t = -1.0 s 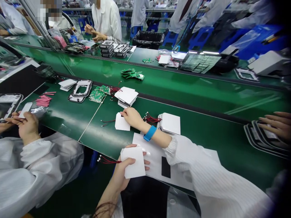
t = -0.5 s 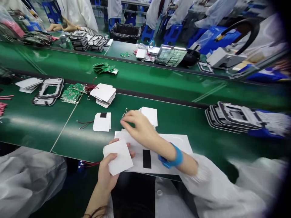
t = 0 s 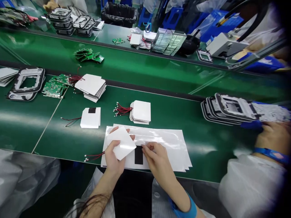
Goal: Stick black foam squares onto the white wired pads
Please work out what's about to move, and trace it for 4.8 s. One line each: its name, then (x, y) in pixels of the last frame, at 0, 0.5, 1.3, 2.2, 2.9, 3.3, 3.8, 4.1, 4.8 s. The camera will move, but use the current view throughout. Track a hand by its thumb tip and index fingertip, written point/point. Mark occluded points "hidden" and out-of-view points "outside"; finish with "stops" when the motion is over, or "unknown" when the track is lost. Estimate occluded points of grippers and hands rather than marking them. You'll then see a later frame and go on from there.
stack of white wired pads: (120, 143) (121, 141) (132, 161) (130, 174) (131, 172) (131, 171) (131, 168) (130, 169) (105, 152)
black foam square: (139, 149) (139, 149) (151, 162) (135, 167) (136, 164) (136, 163) (133, 158) (131, 159) (115, 118)
left hand: (121, 139)/(117, 127) (124, 141)/(117, 127) (132, 166)/(134, 140) (131, 169)/(134, 152) (136, 167)/(136, 153) (136, 164)/(137, 153) (132, 159)/(133, 149) (135, 165)/(135, 148) (106, 152)/(106, 132)
right hand: (146, 150)/(140, 146) (145, 147)/(144, 152) (156, 160)/(159, 163) (143, 161)/(158, 138) (143, 158)/(156, 138) (143, 155)/(156, 138) (143, 153)/(153, 139) (134, 150)/(139, 139) (111, 116)/(115, 121)

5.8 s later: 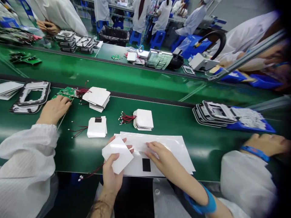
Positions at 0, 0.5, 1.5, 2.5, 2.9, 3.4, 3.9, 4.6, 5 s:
stack of white wired pads: (118, 155) (132, 148) (143, 157) (154, 177) (154, 177) (154, 176) stops
black foam square: (146, 162) (146, 163) (169, 159) (159, 170) (157, 169) (156, 168) (155, 167) stops
left hand: (118, 148)/(116, 136) (135, 146)/(126, 131) (145, 155)/(142, 137) (155, 174)/(152, 158) (159, 171)/(154, 159) (159, 171)/(155, 160) (159, 171)/(154, 160) (154, 167)/(153, 159) (154, 167)/(153, 159)
right hand: (145, 151)/(142, 146) (152, 162)/(148, 160) (172, 159)/(175, 159) (166, 165)/(176, 167) (163, 165)/(176, 166) (162, 166)/(176, 169) (160, 164)/(173, 169) (159, 163)/(173, 169) (161, 162)/(176, 169)

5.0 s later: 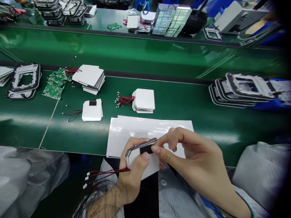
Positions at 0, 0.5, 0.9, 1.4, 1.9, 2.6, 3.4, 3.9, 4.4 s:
stack of white wired pads: (143, 159) (142, 159) (140, 158) (121, 147) (112, 141) (120, 137) (136, 133) (135, 132) (143, 155)
white wired pad: hidden hidden hidden (128, 131) (89, 112) (92, 111) stops
black foam square: (146, 149) (146, 149) (143, 148) (132, 119) (89, 103) (94, 103) stops
black foam square: (144, 153) (144, 153) (144, 153) (144, 153) (144, 153) (144, 153) (151, 149) (157, 151) (168, 154)
left hand: (146, 151)/(146, 142) (145, 150)/(146, 142) (143, 149)/(144, 141) (121, 136)/(118, 122) (108, 133)/(110, 125) (114, 129)/(117, 121) (132, 126)/(132, 119) (132, 125)/(131, 119) (140, 156)/(145, 137)
right hand: (154, 145)/(172, 154) (154, 146)/(170, 156) (147, 141)/(159, 141) (127, 115)/(131, 126) (85, 101)/(91, 103) (146, 130)/(144, 132) (158, 149)/(154, 147) (170, 156)/(166, 161) (174, 152)/(177, 142)

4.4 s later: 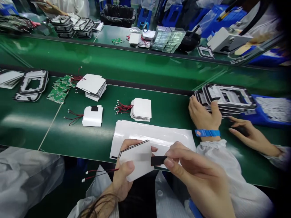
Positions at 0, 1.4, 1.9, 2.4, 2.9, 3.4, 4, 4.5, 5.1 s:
stack of white wired pads: (136, 160) (132, 165) (132, 163) (132, 162) (132, 161) (128, 155) (120, 151) (92, 144) (78, 150)
white wired pad: hidden hidden hidden hidden hidden hidden hidden (109, 123) (90, 117)
black foam square: (159, 160) (135, 158) (135, 157) (135, 156) (134, 154) (131, 149) (123, 136) (110, 112) (90, 107)
left hand: (133, 160)/(140, 143) (132, 165)/(137, 149) (135, 160)/(139, 149) (133, 159)/(137, 149) (134, 155)/(139, 148) (131, 149)/(134, 143) (121, 141)/(119, 131) (94, 137)/(98, 129) (75, 144)/(80, 135)
right hand: (164, 159)/(166, 149) (142, 151)/(164, 145) (143, 151)/(165, 146) (143, 151)/(164, 149) (142, 150)/(163, 148) (136, 144)/(154, 137) (124, 133)/(123, 133) (102, 113)/(107, 119) (85, 119)/(87, 103)

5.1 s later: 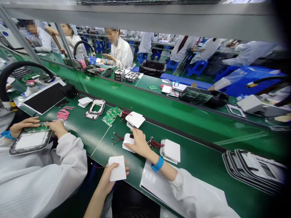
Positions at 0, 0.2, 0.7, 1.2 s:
stack of white wired pads: (117, 168) (117, 167) (121, 172) (127, 164)
glossy white backing sheet: (180, 191) (180, 191) (183, 193) (179, 206)
left hand: (120, 163)/(117, 155) (119, 162)/(118, 154) (126, 168)/(123, 157) (131, 161)/(129, 149)
right hand: (126, 144)/(130, 132) (125, 149)/(127, 136) (152, 181)/(152, 157) outside/(178, 208)

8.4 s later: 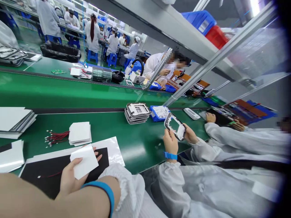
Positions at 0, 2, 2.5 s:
right hand: (169, 127)/(166, 125) (104, 128)/(103, 127) (108, 149)/(106, 151)

